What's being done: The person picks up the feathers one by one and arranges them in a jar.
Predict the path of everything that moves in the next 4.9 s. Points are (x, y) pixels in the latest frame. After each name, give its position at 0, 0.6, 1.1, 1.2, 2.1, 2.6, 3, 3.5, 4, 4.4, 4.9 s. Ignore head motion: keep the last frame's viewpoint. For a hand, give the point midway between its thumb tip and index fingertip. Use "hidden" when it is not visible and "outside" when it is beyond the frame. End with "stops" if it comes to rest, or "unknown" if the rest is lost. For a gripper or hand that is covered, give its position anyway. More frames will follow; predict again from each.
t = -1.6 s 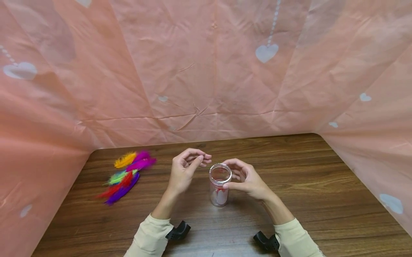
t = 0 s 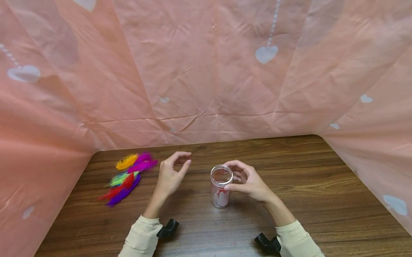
magenta feather: (143, 166) (143, 166) (143, 166) (143, 166) (143, 166) (143, 166) (143, 166) (143, 166) (143, 166) (143, 166) (153, 159)
left hand: (194, 158) (190, 159) (185, 160) (183, 160) (173, 161) (168, 161) (165, 161) (161, 162) (157, 162) stops

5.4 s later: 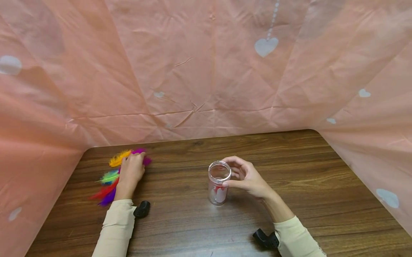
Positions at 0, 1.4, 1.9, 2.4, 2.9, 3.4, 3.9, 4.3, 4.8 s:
magenta feather: (147, 161) (146, 154) (147, 165) (151, 163) (164, 155) (170, 155) (170, 157) (173, 158) (181, 162)
left hand: (147, 161) (153, 153) (155, 149) (156, 147) (161, 148) (163, 147) (164, 148) (170, 147) (180, 146)

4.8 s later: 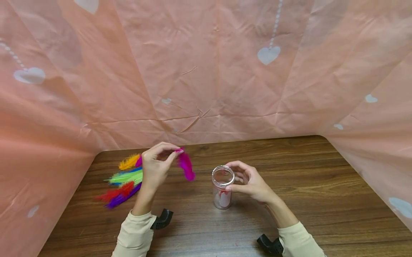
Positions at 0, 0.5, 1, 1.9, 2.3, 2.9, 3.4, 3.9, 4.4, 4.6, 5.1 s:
magenta feather: (185, 164) (191, 164) (197, 161) (210, 160) (215, 160) (220, 170) (220, 192) stops
left hand: (185, 149) (190, 149) (195, 146) (207, 145) (214, 145) (223, 155) (223, 159) (216, 163) (207, 163) (204, 163) (196, 163)

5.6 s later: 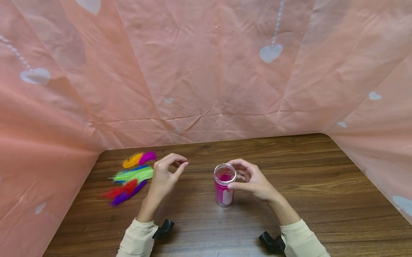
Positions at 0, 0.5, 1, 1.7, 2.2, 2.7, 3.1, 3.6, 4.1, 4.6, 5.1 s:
red feather: (122, 190) (122, 190) (122, 190) (122, 190) (122, 190) (122, 190) (122, 190) (122, 190) (122, 190) (126, 189) (128, 182)
left hand: (191, 162) (179, 159) (170, 158) (156, 160) (144, 164) (141, 171) (132, 177) (121, 187) (120, 193) (120, 191) (123, 179)

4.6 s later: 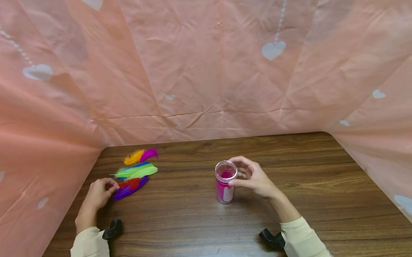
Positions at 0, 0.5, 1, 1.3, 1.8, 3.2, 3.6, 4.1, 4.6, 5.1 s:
red feather: (127, 184) (131, 176) (132, 166) (133, 164) (138, 161) (164, 156) (175, 157) (183, 155) (194, 155) (204, 157)
left hand: (122, 187) (124, 175) (128, 163) (131, 160) (140, 158) (162, 150) (171, 149) (176, 149) (184, 150) (197, 152)

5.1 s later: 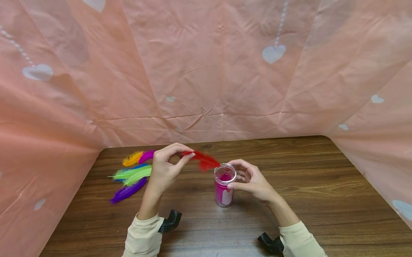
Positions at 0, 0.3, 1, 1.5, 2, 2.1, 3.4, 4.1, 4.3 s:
red feather: (204, 159) (210, 163) (217, 169) (224, 176) (222, 187) stops
left hand: (197, 154) (206, 156) (220, 164) (228, 172) (230, 172) (228, 171) (203, 163) (188, 161) (185, 160)

